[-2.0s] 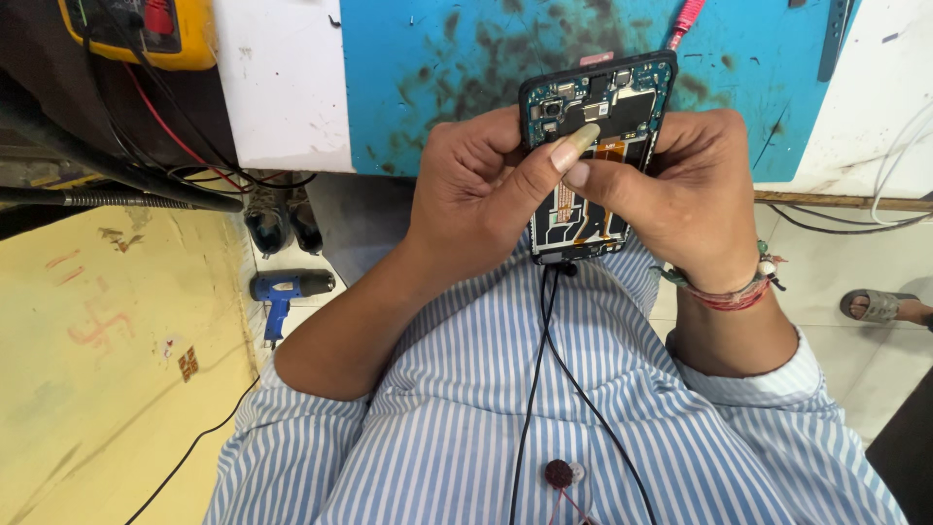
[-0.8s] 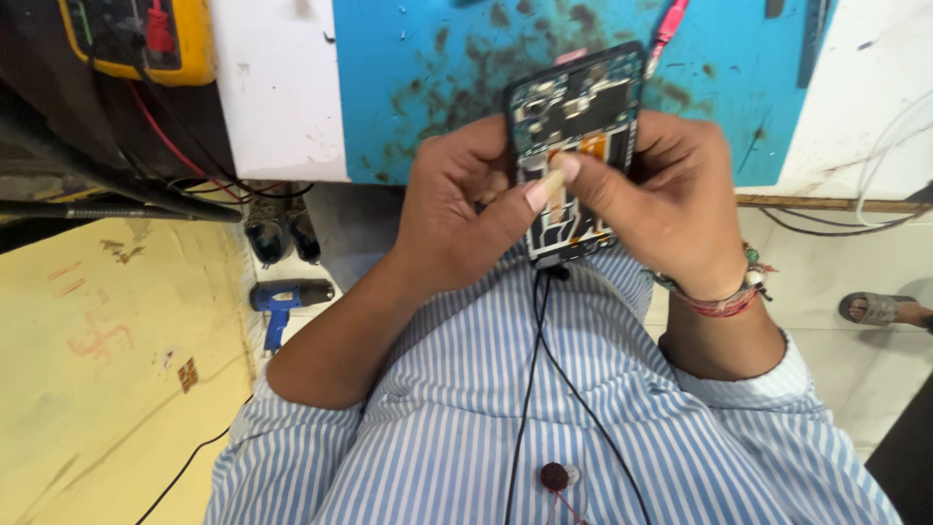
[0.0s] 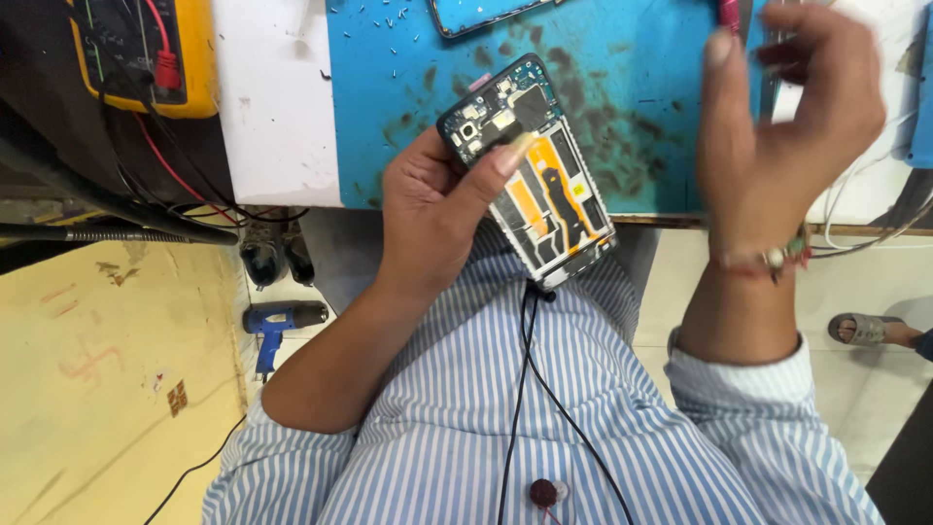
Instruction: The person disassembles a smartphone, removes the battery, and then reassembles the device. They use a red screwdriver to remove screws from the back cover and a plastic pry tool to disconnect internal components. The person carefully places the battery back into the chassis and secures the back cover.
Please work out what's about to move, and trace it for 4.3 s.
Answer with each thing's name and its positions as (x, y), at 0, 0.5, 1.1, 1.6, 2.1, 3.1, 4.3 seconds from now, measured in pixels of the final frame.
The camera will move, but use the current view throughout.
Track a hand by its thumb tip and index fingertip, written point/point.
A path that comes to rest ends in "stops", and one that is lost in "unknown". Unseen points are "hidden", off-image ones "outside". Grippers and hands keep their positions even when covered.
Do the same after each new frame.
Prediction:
smartphone body: (528, 172) (581, 139) (570, 144) stops
left hand: (503, 155)/(507, 122) (522, 182)/(513, 119) (519, 215)/(494, 139) (527, 207)/(513, 135) (540, 214)/(521, 150) (581, 233)/(563, 161) (578, 239)/(561, 168)
right hand: (705, 73)/(745, 38) (631, 193)/(660, 96) (789, 64)/(828, 49) (586, 202)/(591, 132) (585, 168)/(591, 130) (523, 109)/(557, 81) (524, 116)/(561, 84)

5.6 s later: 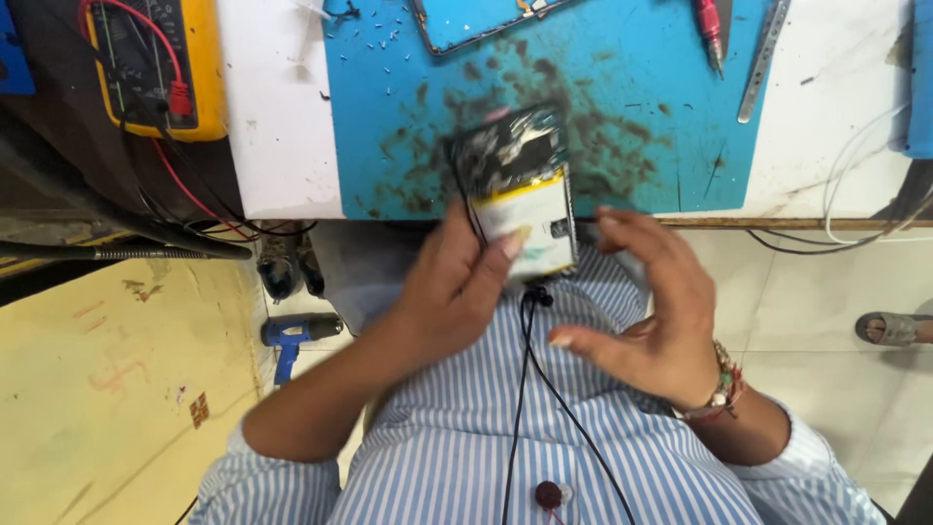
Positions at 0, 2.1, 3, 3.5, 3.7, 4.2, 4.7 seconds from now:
smartphone body: (515, 195) (532, 145) (532, 145) (534, 141) stops
white phone battery: (523, 226) (515, 146) (515, 146) (536, 139) (541, 144) (510, 137) (513, 136)
phone outer frame: (503, 7) (537, 41) (532, 53) (551, 58) (538, 60) (531, 58) (539, 43)
left hand: (513, 237)/(513, 195) (474, 86)/(474, 22) unknown
right hand: (551, 331)/(605, 222) (621, 40)/(620, 43) (598, 107)/(598, 95) (606, 112)/(595, 102) (605, 117)/(602, 111) (622, 104)/(614, 99) (564, 138)/(575, 123)

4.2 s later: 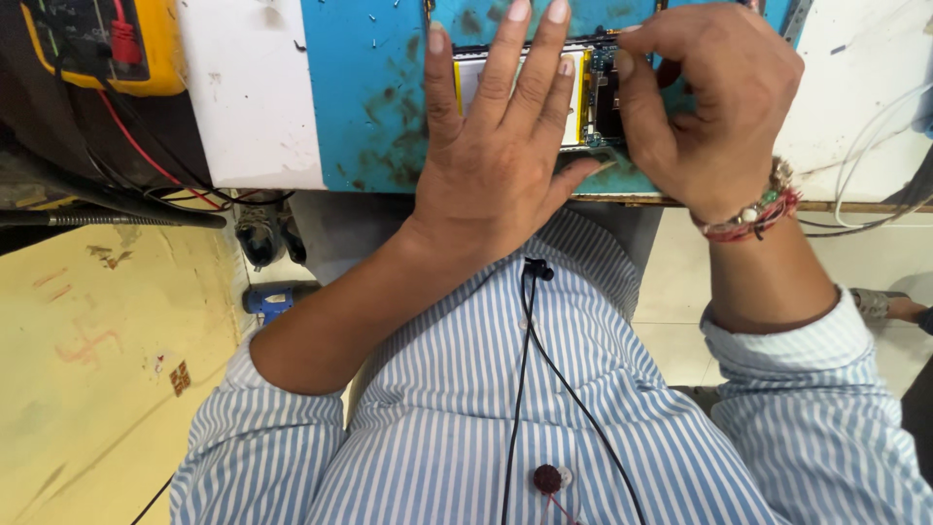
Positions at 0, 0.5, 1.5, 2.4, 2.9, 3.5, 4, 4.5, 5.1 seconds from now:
white phone battery: (520, 99) (525, 98) (551, 103) (528, 96) (525, 98) (524, 102) (530, 95) (527, 104) (536, 100)
phone outer frame: (545, 9) outside stops
left hand: (586, 170)/(561, 64) (591, 189)/(564, 62) (569, 155)/(561, 66) (561, 169)/(550, 69) (571, 165)/(556, 62) (578, 159)/(559, 63) (575, 156)/(561, 65) (583, 158)/(567, 62) (584, 165)/(565, 79)
right hand: (647, 63)/(641, 56) (581, 101)/(596, 83) (597, 70)/(634, 73) (628, 53)/outside (617, 63)/outside (597, 112)/(626, 58) (586, 117)/(607, 66) outside outside/(851, 4)

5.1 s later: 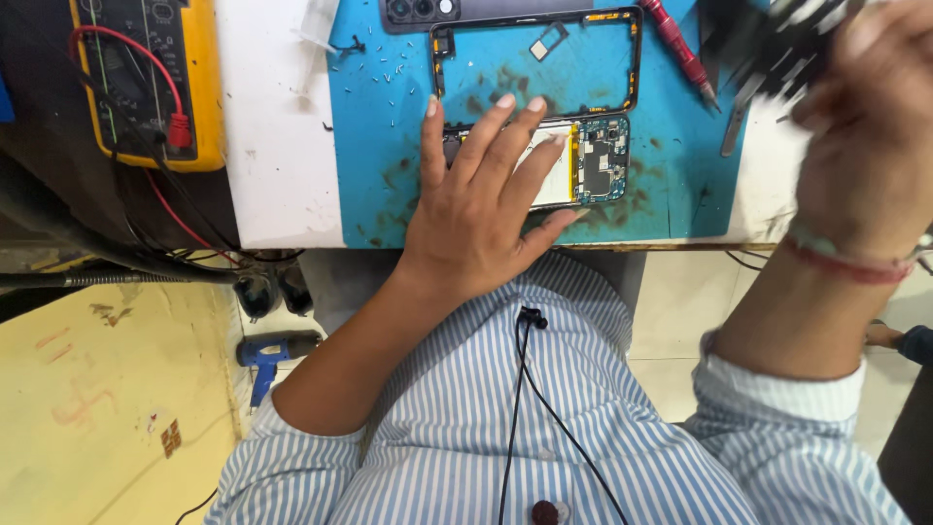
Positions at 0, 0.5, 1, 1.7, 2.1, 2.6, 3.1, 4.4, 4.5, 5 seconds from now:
white phone battery: (525, 165) (517, 162) (514, 163) (503, 157) (501, 165) (496, 161) (506, 158) (516, 164) stops
phone outer frame: (536, 66) (536, 66) (536, 66) (536, 66) (536, 66) (536, 66) (536, 66) (529, 74) (531, 90) (532, 148)
black motherboard cover: (780, 41) (595, 155) (593, 152) (599, 154) (602, 166) (595, 154) stops
left hand: (572, 216)/(550, 144) (567, 222)/(558, 171) (566, 218)/(560, 160) (572, 216)/(580, 157) (580, 222)/(579, 157) (574, 213)/(573, 160) (587, 211)/(573, 156) (452, 115)/(416, 34) (459, 135)/(430, 61) (475, 221)/(470, 190)
right hand: (797, 72)/(789, 75) (625, 134)/(639, 114) (625, 143)/(650, 130) (605, 181)/(651, 151) (600, 197)/(606, 133) (603, 180)/(583, 122) (615, 166)/(615, 111) (676, 58)/(661, 53) (675, 90)/(656, 87) (616, 195)/(603, 187)

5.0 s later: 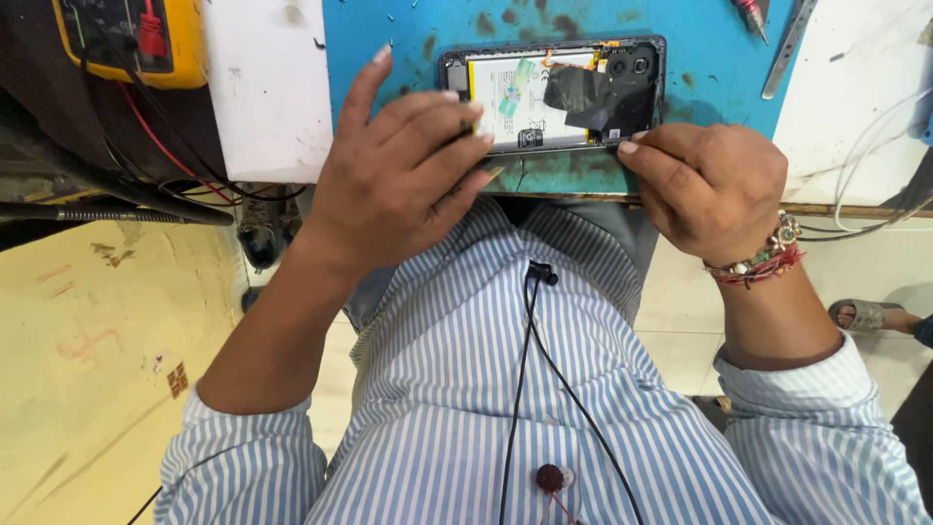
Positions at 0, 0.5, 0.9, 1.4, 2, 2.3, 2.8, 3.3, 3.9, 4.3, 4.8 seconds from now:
smartphone body: (551, 96) (552, 100) (551, 100) (553, 101) (557, 102) (550, 102) (556, 108) (566, 116) (554, 124) (557, 113) (552, 122)
white phone battery: (529, 101) (531, 102) (529, 104) (532, 103) (534, 104) (523, 90) (537, 109) (541, 116) (533, 124) (532, 113) (531, 131)
phone outer frame: (551, 96) (552, 100) (551, 100) (553, 101) (557, 102) (551, 102) (557, 108) (566, 116) (554, 124) (557, 113) (552, 122)
black motherboard cover: (618, 92) (614, 96) (613, 95) (610, 100) (603, 99) (615, 104) (618, 107) (624, 118) (591, 130) (571, 119) (610, 100)
left hand: (483, 175)/(481, 138) (497, 170)/(488, 52) (498, 170)/(491, 54) (494, 180)/(475, 68) (513, 230)/(482, 75) (569, 229)/(589, 99) (559, 192)/(545, 92) (509, 182)/(510, 62) (511, 182)/(522, 74) (511, 181)/(516, 52) (504, 203)/(481, 121)
right hand: (637, 156)/(625, 145) (609, 164)/(659, 81) (604, 164)/(647, 57) (597, 190)/(641, 64) (563, 234)/(643, 65) (568, 226)/(646, 64) (600, 200)/(665, 53) (627, 181)/(645, 59) (574, 188)/(558, 68) (542, 178)/(550, 47) (586, 195)/(619, 100)

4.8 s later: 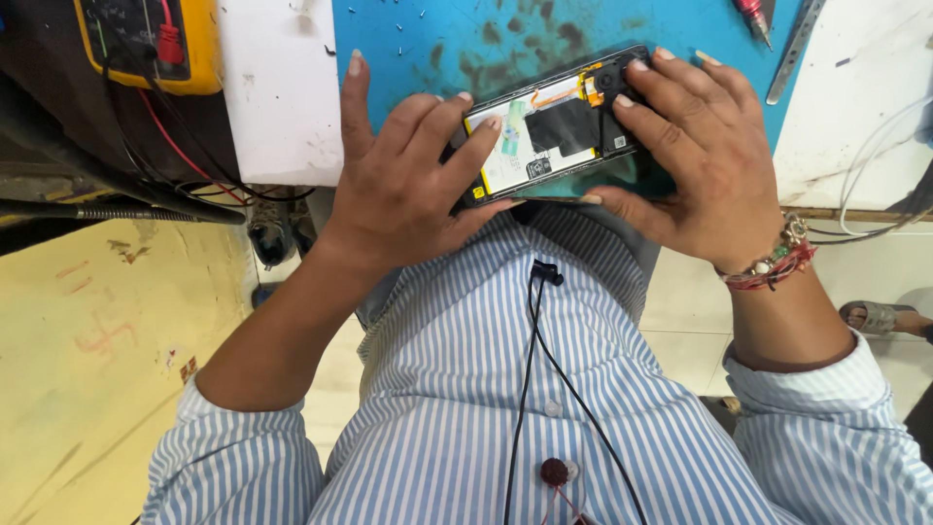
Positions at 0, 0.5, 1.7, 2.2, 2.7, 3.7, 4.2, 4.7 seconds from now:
smartphone body: (551, 127) (561, 93) (613, 110) (601, 118) (526, 91) (519, 99) (532, 94) (536, 86)
phone outer frame: (551, 127) (562, 98) (613, 110) (601, 118) (518, 47) (519, 99) (532, 94) (536, 86)
left hand: (506, 206)/(483, 126) (497, 120)/(516, 84) (579, 144)/(599, 76) (564, 132)/(585, 100) (464, 77)/(456, 33) (514, 107)/(519, 84) (530, 107)/(535, 83) (532, 107)/(540, 84)
right hand: (587, 198)/(618, 104) (616, 109)/(629, 75) (668, 125)/(694, 82) (637, 128)/(665, 78) (577, 116)/(596, 80) (574, 121)/(590, 79) (587, 123)/(605, 82) (586, 126)/(607, 75)

